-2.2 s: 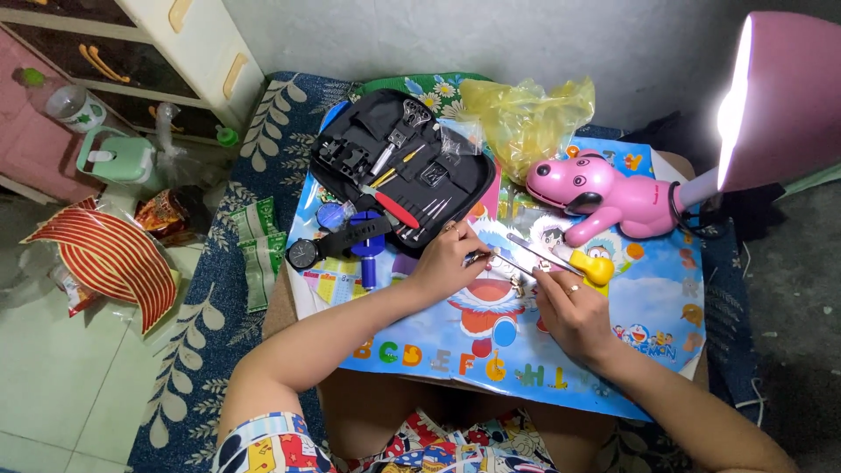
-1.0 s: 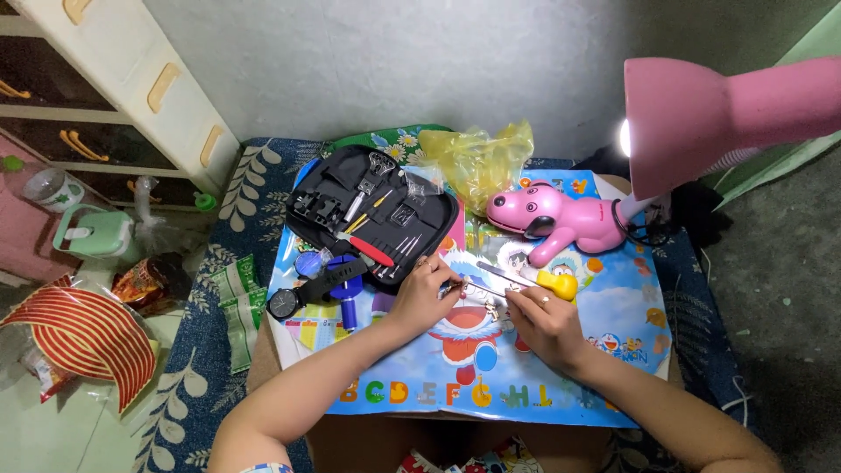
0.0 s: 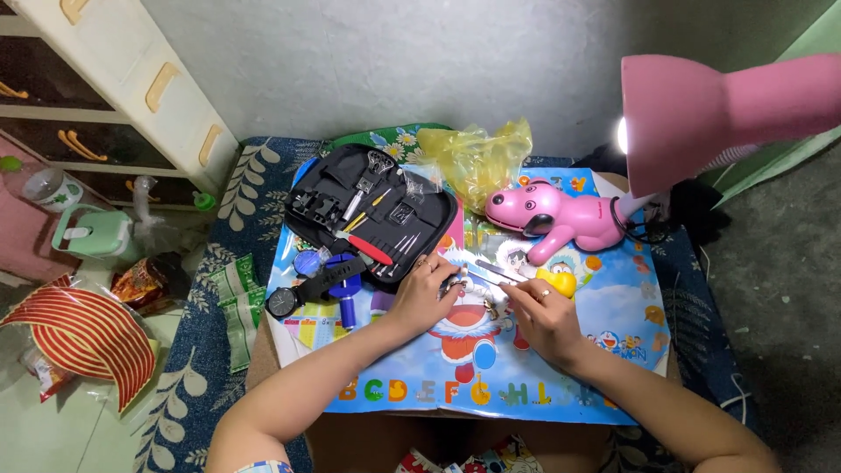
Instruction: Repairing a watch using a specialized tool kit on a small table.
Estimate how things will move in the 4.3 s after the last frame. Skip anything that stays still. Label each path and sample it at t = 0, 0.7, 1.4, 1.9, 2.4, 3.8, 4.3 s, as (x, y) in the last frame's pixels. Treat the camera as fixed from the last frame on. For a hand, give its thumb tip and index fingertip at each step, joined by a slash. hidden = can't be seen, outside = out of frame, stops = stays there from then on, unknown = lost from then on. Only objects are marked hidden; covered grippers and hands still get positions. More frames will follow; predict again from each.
small wristwatch under repair: (451, 281) (446, 279) (450, 285) (456, 284) (464, 291) (460, 298) (459, 298)
left hand: (460, 288)/(458, 276) (456, 276)/(457, 273) (466, 285)/(463, 283) (473, 284)/(470, 284) (479, 293)/(478, 290) (471, 305)/(468, 306) (471, 304)/(470, 303)
right hand: (510, 297)/(505, 287) (486, 308)/(478, 299) (494, 314)/(479, 303) (484, 291)/(476, 285) (491, 295)/(480, 290) (479, 304)/(468, 293) (478, 304)/(470, 295)

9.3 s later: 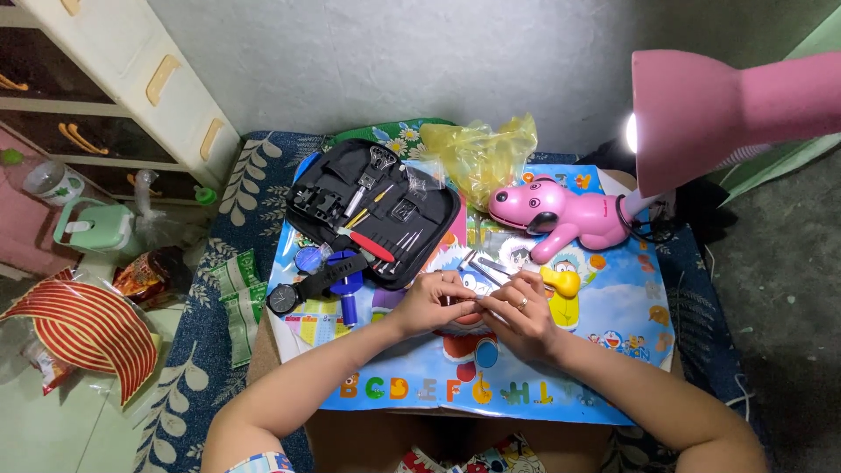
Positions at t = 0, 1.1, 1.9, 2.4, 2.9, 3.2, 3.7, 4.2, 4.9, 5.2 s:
small wristwatch under repair: (463, 301) (462, 301) (443, 286) (454, 289) (440, 280) (409, 263) (446, 284) (453, 292) stops
left hand: (472, 307)/(478, 300) (473, 307)/(478, 301) (457, 291)/(458, 288) (471, 292)/(473, 289) (466, 281)/(465, 276) (437, 252)/(435, 247) (470, 282)/(468, 280) (472, 294)/(472, 292) stops
right hand: (476, 308)/(475, 301) (476, 308)/(474, 301) (490, 302)/(491, 293) (481, 293)/(478, 283) (509, 263)/(507, 253) (534, 279)/(531, 276) (516, 279)/(511, 274) (504, 272)/(501, 268) (506, 275)/(504, 272) (511, 279)/(504, 278)

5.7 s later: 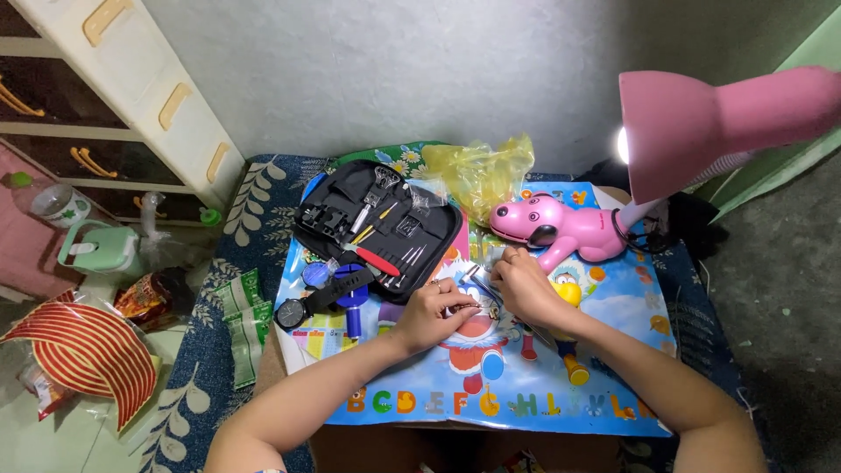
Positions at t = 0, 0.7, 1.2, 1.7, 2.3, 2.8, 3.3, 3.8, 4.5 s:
small wristwatch under repair: (456, 310) (462, 308) (462, 308) (453, 300) (455, 303) (480, 307) (473, 310) (462, 307) (459, 305)
right hand: (498, 285)/(498, 283) (489, 312)/(479, 311) (483, 321)/(477, 312) (480, 329)/(478, 322) (488, 313)/(478, 306) (496, 297)/(487, 294) (492, 305)/(481, 306) (483, 311)/(473, 304) (480, 311)/(474, 303)

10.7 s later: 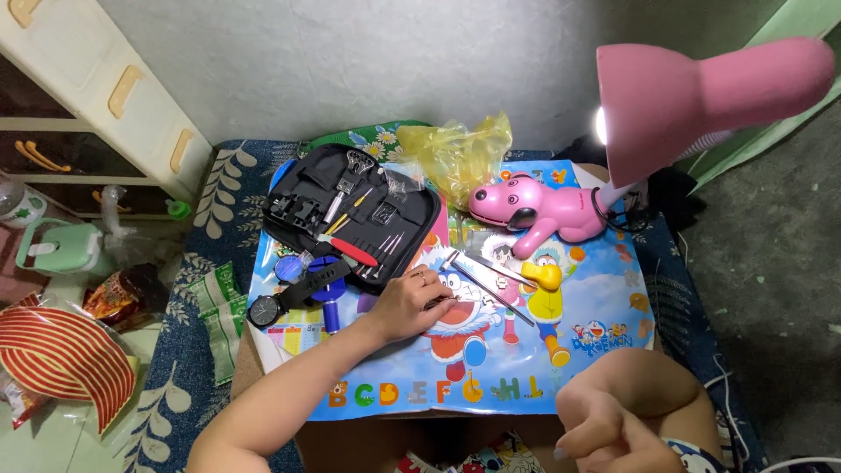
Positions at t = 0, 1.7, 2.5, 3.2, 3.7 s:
small wristwatch under repair: (435, 301) (436, 290) (436, 294) (434, 291) (434, 280)
left hand: (452, 300)/(448, 298) (450, 290)/(447, 289) (448, 294)/(449, 289) (446, 290)/(441, 289) (438, 286)/(435, 283)

